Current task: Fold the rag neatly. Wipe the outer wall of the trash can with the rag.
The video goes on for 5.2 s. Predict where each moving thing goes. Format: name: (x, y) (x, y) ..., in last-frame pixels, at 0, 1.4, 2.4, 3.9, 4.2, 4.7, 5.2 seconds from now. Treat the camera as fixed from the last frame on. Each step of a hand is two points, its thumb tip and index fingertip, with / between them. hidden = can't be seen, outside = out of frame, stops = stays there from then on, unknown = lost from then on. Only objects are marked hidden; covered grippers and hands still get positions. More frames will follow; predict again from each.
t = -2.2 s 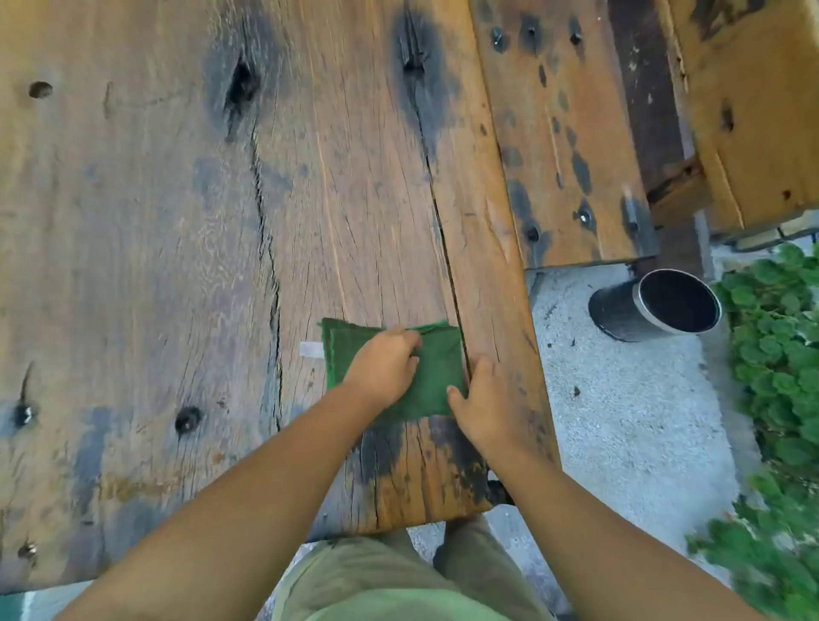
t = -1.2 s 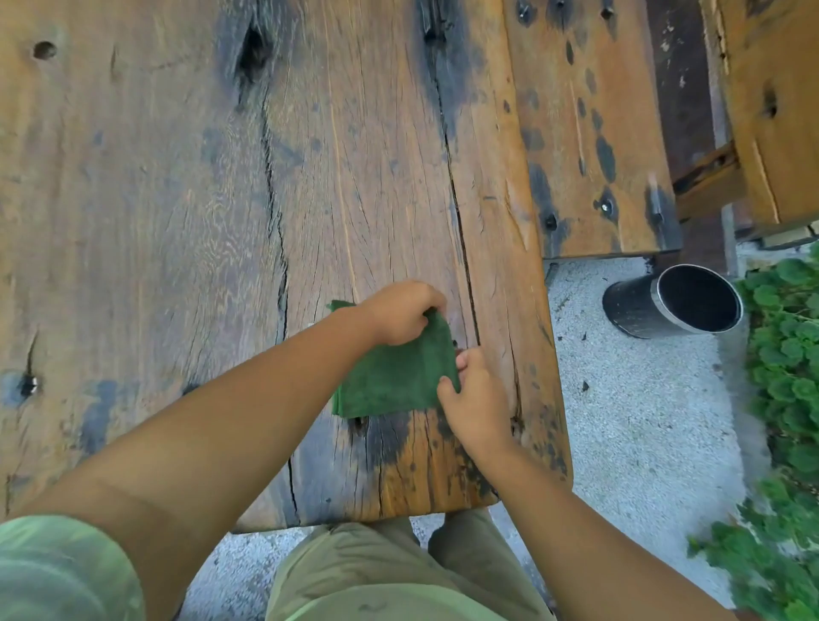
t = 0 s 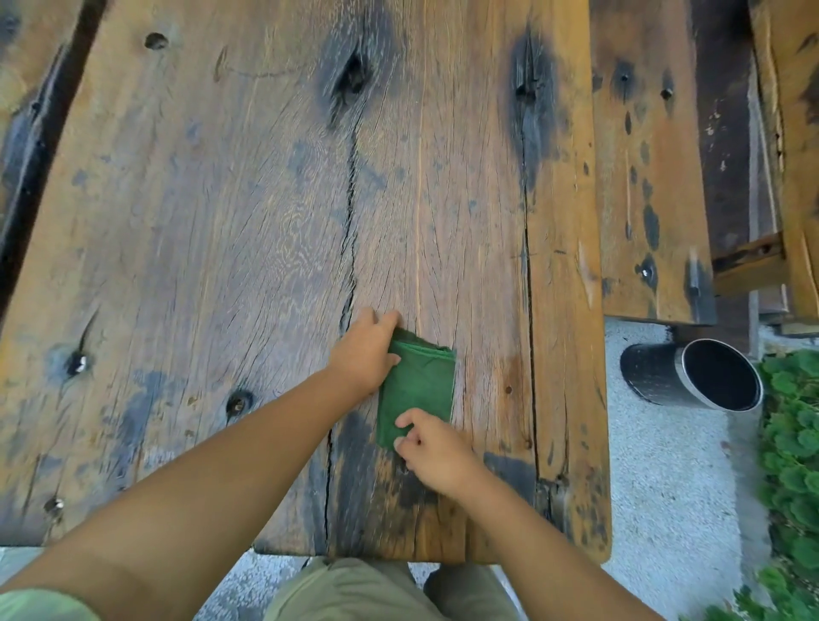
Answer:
green rag: (417, 388) (424, 374) (423, 394) (697, 390) outside outside outside
left hand: (393, 356)/(395, 328) (406, 345)/(411, 343) (402, 402)/(392, 367) (726, 364)/(720, 305) outside outside outside
right hand: (400, 436)/(396, 423) (458, 367)/(444, 352) (434, 403)/(452, 380) (733, 388)/(752, 328) outside outside outside

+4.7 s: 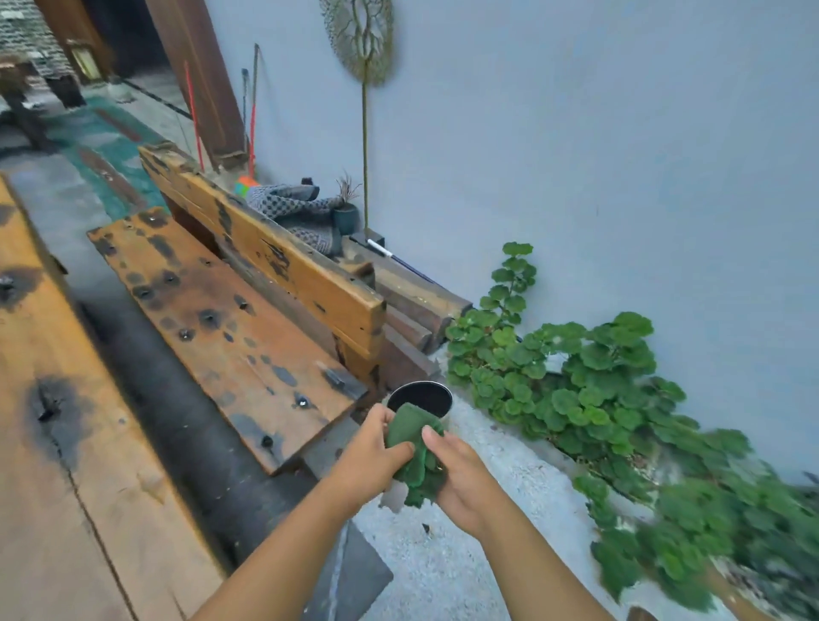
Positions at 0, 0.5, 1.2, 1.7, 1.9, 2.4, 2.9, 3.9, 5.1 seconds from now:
green rag: (415, 451) (426, 399) (443, 428) (447, 440) (451, 446) (456, 448) (457, 447) (427, 434) (439, 442)
black trash can with silver rim: (421, 402) (421, 402) (421, 402) (417, 416) (417, 416) (418, 417) (414, 439) (414, 465) (405, 459)
left hand: (411, 443)/(400, 432) (422, 393)/(423, 366) (443, 431)/(444, 420) (435, 431)/(428, 425) (428, 427)/(424, 423) (421, 427)/(424, 421) (431, 420)/(425, 425) (424, 435)/(426, 442) (387, 430)/(387, 437)
right hand: (423, 430)/(408, 427) (427, 386)/(418, 394) (447, 422)/(445, 425) (454, 433)/(450, 434) (456, 437)/(452, 437) (460, 438)/(457, 438) (461, 437)/(456, 437) (421, 425)/(425, 430) (436, 431)/(445, 434)

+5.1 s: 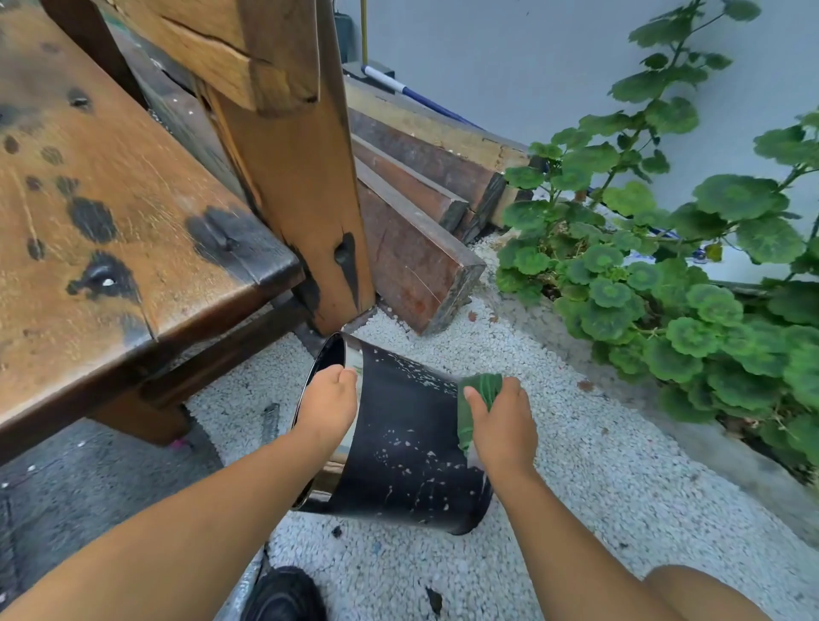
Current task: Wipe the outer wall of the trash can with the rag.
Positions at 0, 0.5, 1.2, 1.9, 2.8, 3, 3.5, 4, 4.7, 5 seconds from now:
green rag: (476, 410) (382, 402) (479, 434) (503, 503) (523, 444) (502, 442) (402, 356) (492, 424) (463, 380) (411, 366)
black trash can with silver rim: (394, 438) (401, 464) (395, 461) (398, 462) (394, 474) (402, 474) (401, 474) (426, 474) (426, 469) (420, 460)
left hand: (346, 373)/(340, 390) (362, 378)/(365, 387) (355, 370)/(357, 382) (355, 362)/(350, 374) (373, 367)/(337, 376) (359, 367)/(342, 395) (383, 344)/(383, 386) (395, 355)/(392, 383) (391, 352)/(398, 375) (379, 340)/(394, 364)
right hand: (471, 384)/(493, 393) (376, 380)/(402, 381) (473, 419)/(497, 424) (509, 472)/(494, 490) (518, 410)/(501, 422) (494, 408)/(492, 433) (388, 338)/(401, 358) (483, 412)/(494, 429) (460, 356)/(464, 370) (401, 351)/(419, 365)

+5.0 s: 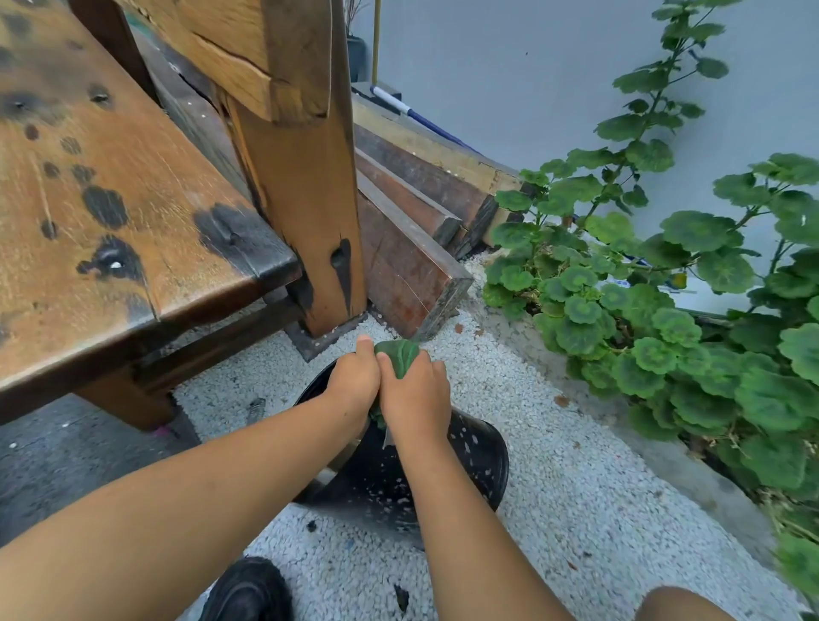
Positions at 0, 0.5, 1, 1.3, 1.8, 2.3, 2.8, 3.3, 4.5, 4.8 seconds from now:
green rag: (394, 365) (476, 422) (500, 426) (411, 382) (393, 374) (480, 414) (426, 387) (389, 393) (399, 404) (369, 402)
black trash can with silver rim: (397, 455) (393, 453) (389, 453) (374, 452) (379, 446) (378, 444) (373, 441) (366, 456) (370, 470) (370, 466)
left hand: (366, 338)/(378, 362) (364, 349)/(357, 363) (365, 372)/(337, 398) (349, 355)/(333, 387) (358, 351)/(357, 387) (372, 344)/(343, 367) (362, 356)/(342, 388) (352, 355)/(339, 390) (348, 376)/(336, 411) (349, 371)/(344, 416)
right hand: (385, 350)/(402, 365) (473, 408)/(489, 420) (510, 409)/(516, 426) (421, 357)/(423, 369) (383, 362)/(412, 362) (474, 400)/(497, 414) (425, 364)/(435, 372) (377, 381)/(404, 379) (397, 378)/(401, 387) (357, 395)/(387, 387)

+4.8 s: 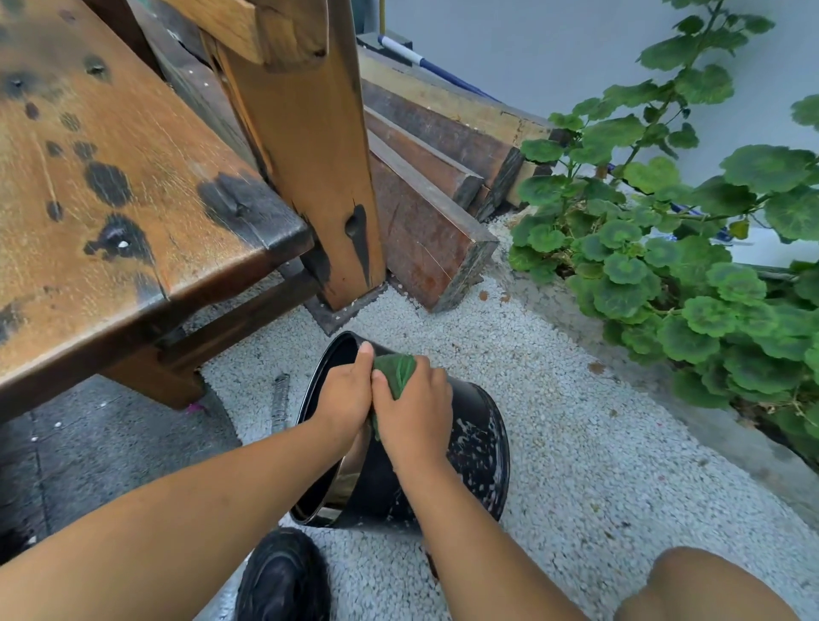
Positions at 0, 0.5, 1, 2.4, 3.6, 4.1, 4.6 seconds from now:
green rag: (393, 376) (487, 414) (445, 394) (451, 412) (528, 497) (530, 461) (521, 423)
black trash can with silver rim: (397, 442) (389, 443) (385, 454) (412, 446) (403, 446) (412, 421) (388, 446)
left hand: (371, 345)/(368, 392) (361, 352)/(335, 383) (342, 369)/(331, 396) (356, 363)/(368, 374) (346, 348)/(347, 362) (368, 335)/(342, 361) (346, 327)/(333, 358)
right hand: (381, 369)/(411, 360) (477, 407)/(505, 409) (436, 370)/(444, 380) (443, 382)/(449, 388) (532, 470)/(522, 484) (538, 431)/(521, 445) (523, 389)/(523, 406)

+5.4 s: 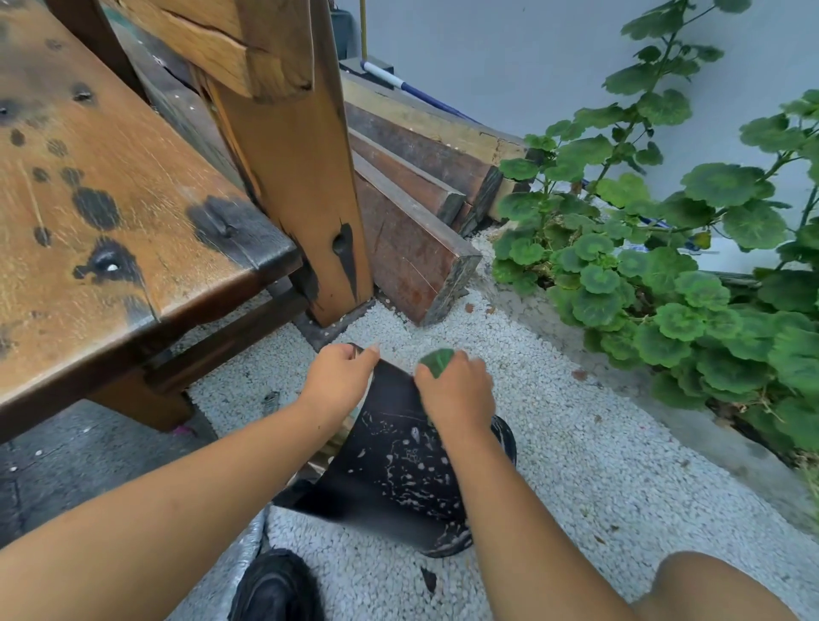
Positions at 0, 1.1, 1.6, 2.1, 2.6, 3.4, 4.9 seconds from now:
green rag: (438, 365) (412, 362) (481, 399) (490, 399) (426, 370) (451, 391) (419, 406)
black trash can with silver rim: (394, 455) (401, 450) (391, 444) (390, 443) (396, 439) (383, 432) (375, 423)
left hand: (373, 343)/(348, 368) (394, 346)/(408, 361) (387, 340)/(362, 352) (382, 355)/(363, 385) (385, 330)/(395, 363) (359, 339)/(351, 367) (343, 353)/(329, 379)
right hand: (421, 364)/(446, 364) (398, 353)/(432, 343) (469, 392)/(497, 391) (480, 397)/(504, 398) (414, 353)/(428, 358) (436, 385)/(467, 381) (406, 397)/(435, 393)

